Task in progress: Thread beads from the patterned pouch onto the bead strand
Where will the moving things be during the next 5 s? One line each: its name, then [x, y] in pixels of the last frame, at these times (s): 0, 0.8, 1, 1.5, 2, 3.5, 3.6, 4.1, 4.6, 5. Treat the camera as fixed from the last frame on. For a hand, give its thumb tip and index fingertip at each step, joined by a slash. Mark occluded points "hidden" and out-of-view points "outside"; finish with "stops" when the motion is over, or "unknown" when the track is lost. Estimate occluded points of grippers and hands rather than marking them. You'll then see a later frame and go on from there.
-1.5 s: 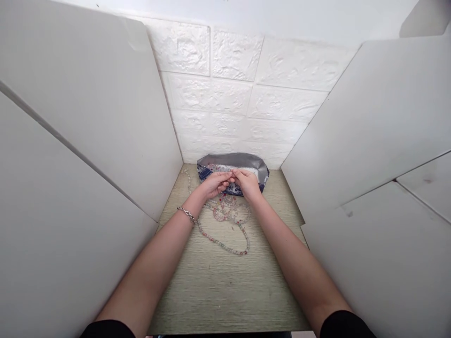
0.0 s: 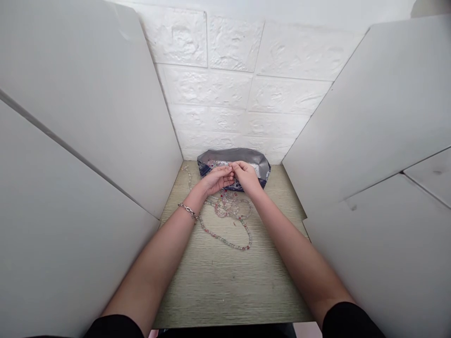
right hand: [232, 164]/[230, 167] [241, 169]/[239, 165] [241, 169]/[242, 166] [239, 166]/[237, 168] stops

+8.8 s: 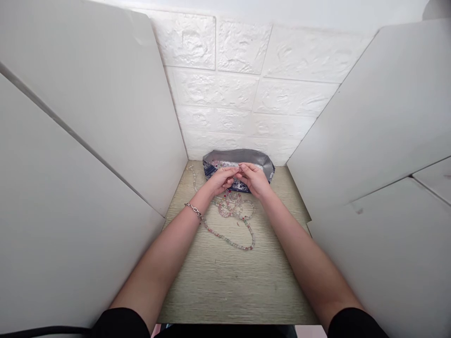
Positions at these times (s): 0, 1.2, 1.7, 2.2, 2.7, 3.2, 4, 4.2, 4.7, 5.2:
left hand: [239, 169]/[241, 172] [238, 174]/[241, 174] [239, 174]/[241, 175] [238, 177]/[240, 179] [238, 185]/[241, 187] [238, 183]/[241, 184] [238, 179]/[240, 181] [238, 178]/[241, 180] [238, 177]/[241, 180] [236, 173]/[239, 174]

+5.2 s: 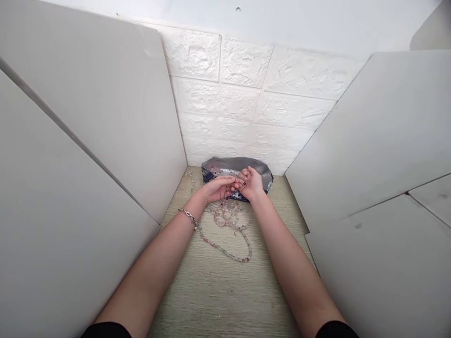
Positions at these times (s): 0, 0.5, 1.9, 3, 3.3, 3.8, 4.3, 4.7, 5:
right hand: [247, 167]/[246, 174] [237, 176]/[236, 178] [236, 179]/[234, 175] [236, 178]/[233, 176] [235, 179]/[231, 176] [236, 177]/[231, 180] [238, 174]/[232, 174] [238, 184]/[240, 177] [240, 179]/[241, 178]

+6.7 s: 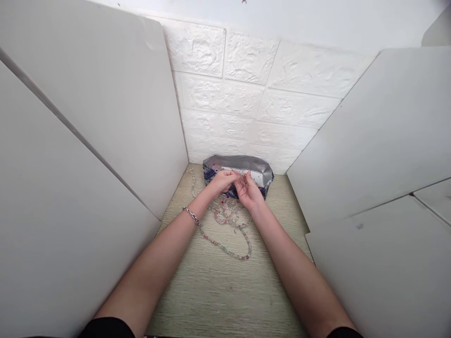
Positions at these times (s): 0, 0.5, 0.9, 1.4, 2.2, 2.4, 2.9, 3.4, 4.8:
right hand: [247, 173]/[245, 175] [246, 174]/[244, 174] [245, 174]/[244, 174] [241, 175]/[243, 175] [241, 181]/[244, 174] [240, 180]/[243, 174] [244, 179]/[243, 174] [244, 174]/[243, 175] [244, 173]/[242, 175]

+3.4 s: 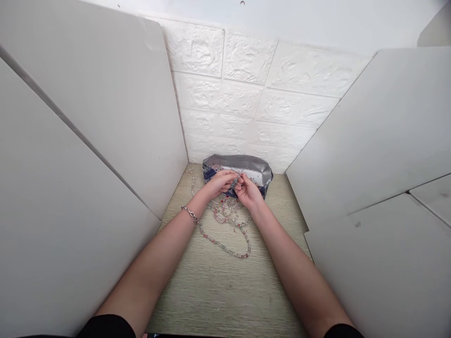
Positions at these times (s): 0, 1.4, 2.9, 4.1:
right hand: [243, 174]/[243, 175] [243, 173]/[241, 175] [239, 170]/[237, 178] [245, 165]/[243, 173]

